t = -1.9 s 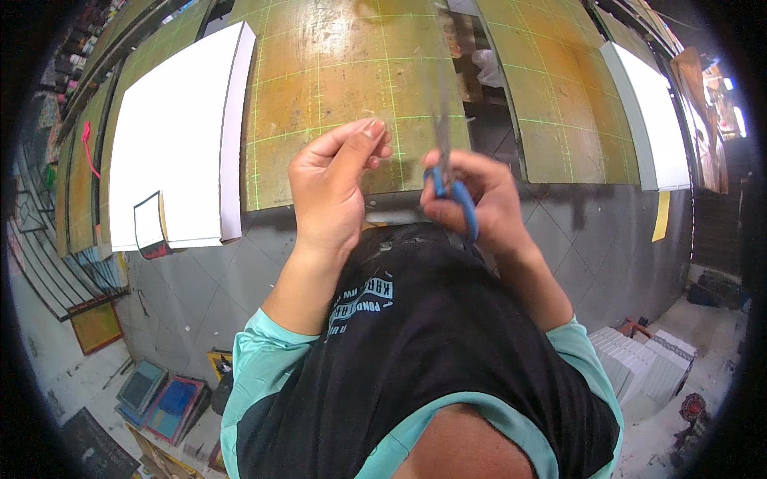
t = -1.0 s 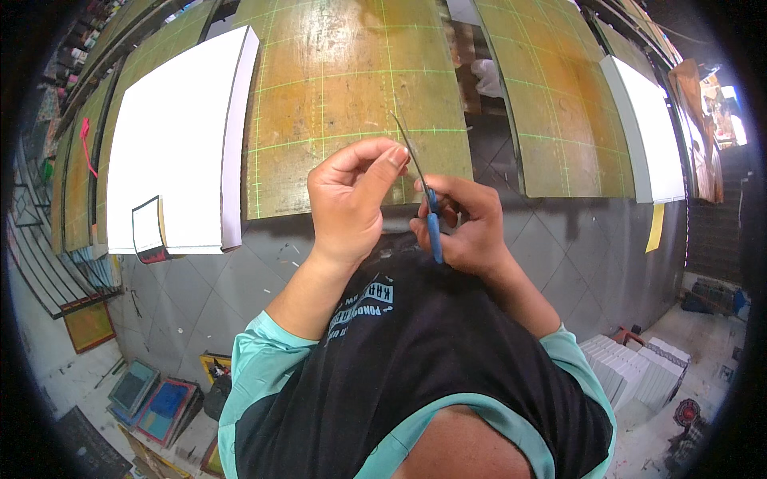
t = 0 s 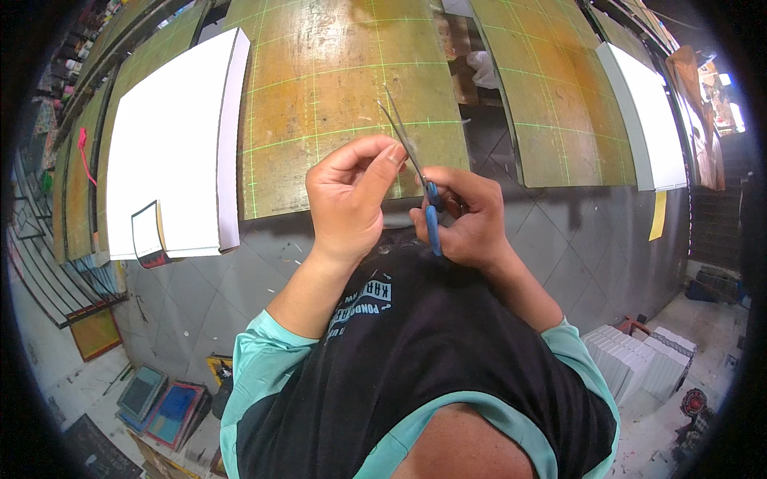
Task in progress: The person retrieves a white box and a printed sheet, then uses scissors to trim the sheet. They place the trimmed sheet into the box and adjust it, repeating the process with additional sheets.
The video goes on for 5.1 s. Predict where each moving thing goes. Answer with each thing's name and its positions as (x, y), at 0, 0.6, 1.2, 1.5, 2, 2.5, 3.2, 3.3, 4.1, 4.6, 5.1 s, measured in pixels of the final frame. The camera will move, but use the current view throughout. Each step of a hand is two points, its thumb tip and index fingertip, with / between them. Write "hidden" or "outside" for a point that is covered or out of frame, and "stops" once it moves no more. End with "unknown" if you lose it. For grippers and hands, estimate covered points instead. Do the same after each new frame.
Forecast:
blue-handled scissors: (422, 180) (423, 180) (423, 179) (424, 179) (424, 177) (432, 165) (418, 141) (412, 138) stops
left hand: (394, 154)/(397, 143) (397, 155)/(400, 142) (396, 154)/(398, 143) (396, 154)/(398, 141) (394, 151)/(396, 140) (389, 147)/(394, 137) (363, 171)/(372, 146) (368, 176)/(376, 146) (407, 180)/(421, 163) (378, 179)/(395, 166) (377, 181)/(392, 167)
right hand: (416, 212)/(419, 176) (415, 215)/(424, 176) (410, 217)/(423, 176) (411, 216)/(424, 175) (414, 208)/(427, 172) (426, 189)/(437, 163) (446, 169)/(436, 126) (440, 171)/(429, 124) (434, 140)/(432, 142) (452, 102)/(453, 100) (463, 95)/(470, 88)

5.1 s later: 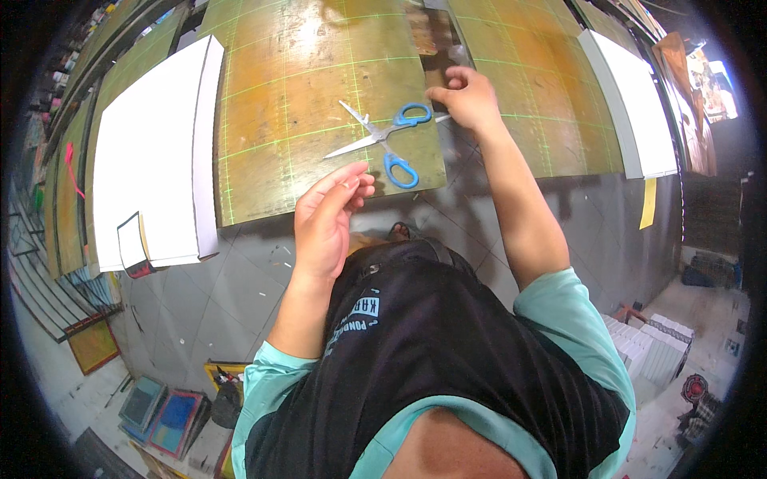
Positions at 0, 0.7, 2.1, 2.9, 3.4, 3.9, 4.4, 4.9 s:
left hand: (346, 182)/(363, 166) (396, 206)/(399, 176) (358, 117)/(356, 106) (361, 148)/(368, 136) (352, 153)/(358, 140) (318, 154)/(319, 139) (245, 169)/(246, 155) (169, 184)/(172, 170)
right hand: (438, 89)/(445, 82) (377, 120)/(377, 117) (384, 129)/(368, 111) (454, 125)/(449, 124) (432, 137)/(438, 139) (408, 169)/(411, 107) (399, 137)/(403, 109) unknown

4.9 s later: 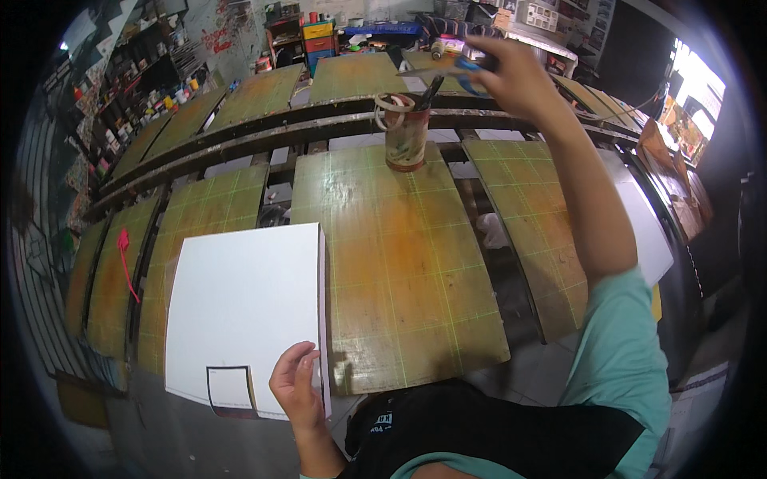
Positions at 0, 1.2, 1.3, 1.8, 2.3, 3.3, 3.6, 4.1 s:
blue-handled scissors: (455, 72) (419, 95) (419, 95) (419, 95) (419, 95) hidden hidden hidden
flat white cardboard box: (642, 222) (642, 222) (642, 222) (642, 222) (642, 222) (642, 222) (639, 241) (645, 237)
left hand: (306, 357)/(305, 344) (287, 348)/(290, 334) (300, 342)/(302, 328) (571, 348)/(570, 333) (632, 309)/(625, 318) (652, 280)/(654, 276) (653, 277)/(654, 273) (667, 256)/(670, 252)
right hand: (474, 74)/(469, 38) (480, 144)/(492, 111) (533, 202)/(551, 175) (620, 403)/(628, 395) (659, 363)/(664, 358) (668, 279)/(672, 266) (672, 276)/(676, 266) (677, 274)/(680, 264)

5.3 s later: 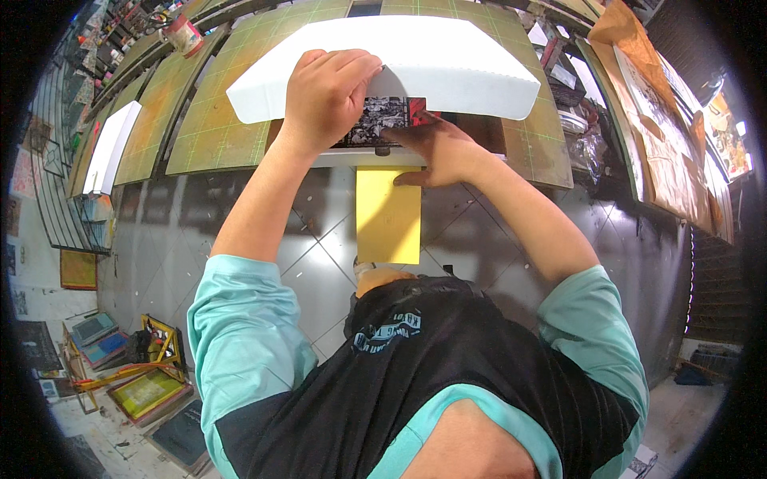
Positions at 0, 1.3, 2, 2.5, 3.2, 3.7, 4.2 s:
flat white cardboard box: (386, 74) (386, 85) (389, 94) (388, 98) (382, 107) (380, 109) (387, 99)
left hand: (365, 70)/(376, 64) (316, 145)/(301, 108) (305, 148)/(290, 119) (305, 151)/(291, 125) (320, 180)/(298, 135) (319, 179)/(299, 137) (323, 180)/(302, 144)
right hand: (401, 183)/(385, 130) (456, 143)/(468, 106) (460, 151)/(472, 120) (460, 152)/(470, 127) (455, 170)/(466, 140) unknown

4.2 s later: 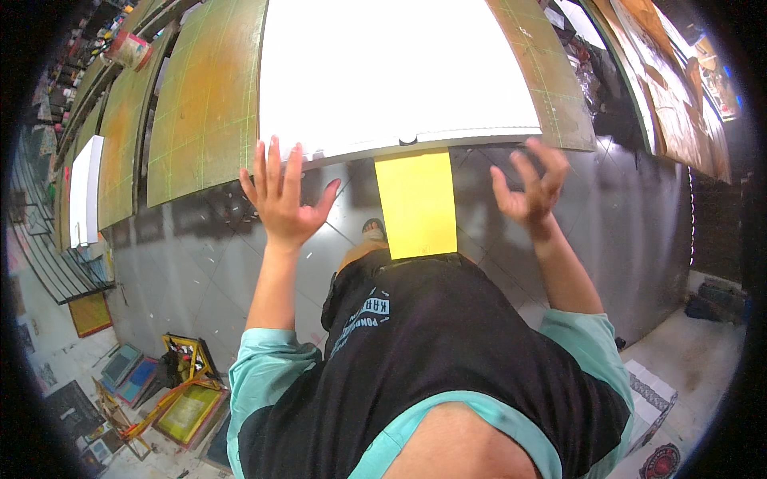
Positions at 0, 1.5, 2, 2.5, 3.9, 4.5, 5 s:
flat white cardboard box: (393, 72) (403, 31) (405, 22) (396, 60) (387, 74) (387, 74) (395, 71)
printed sheet with yellow backing: (417, 201) (470, 133) (450, 159) (426, 188) (427, 190) (408, 139) (421, 168)
left hand: (332, 179)/(299, 144) (311, 97)/(305, 54) (308, 83)/(299, 36) (338, 145)/(340, 127) (379, 192)/(368, 177) (379, 164)/(344, 137) (361, 157)/(350, 138)
right hand: (494, 169)/(508, 152) (485, 166)/(482, 166) (469, 169)/(474, 144) (443, 179)/(448, 159) (456, 189)/(451, 171) (448, 132)/(456, 131) (471, 165)/(464, 157)

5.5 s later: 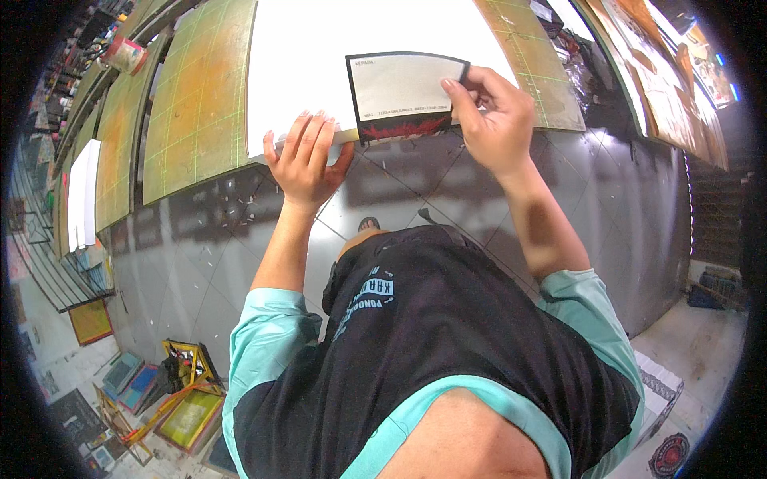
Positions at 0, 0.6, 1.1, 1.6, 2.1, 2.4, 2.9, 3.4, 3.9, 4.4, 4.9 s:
flat white cardboard box: (372, 62) (371, 64) (371, 64) (377, 58) (378, 36) (378, 51) (375, 65) stops
printed sheet with yellow backing: (405, 103) (395, 102) (385, 103) (388, 90) (385, 63) (392, 82) (391, 99) (382, 99) (382, 99) (390, 91) (390, 91)
left hand: (345, 141)/(334, 121) (357, 164)/(334, 123) (384, 149)/(377, 109) (322, 135)/(314, 89) (314, 108)/(306, 56) (380, 179)/(330, 139) (343, 116)/(360, 119) (335, 112)/(349, 115) (340, 111)/(351, 116) (350, 110)/(358, 113) (347, 111)/(355, 114)
right hand: (448, 85)/(454, 81) (418, 71)/(433, 70) (409, 144)/(393, 88) (411, 128)/(391, 81) (413, 88)/(390, 45) (421, 98)/(399, 74) (418, 116)/(397, 93) (410, 138)/(387, 94) (412, 129)/(386, 90) (428, 146)/(429, 146) (423, 109)/(412, 112)

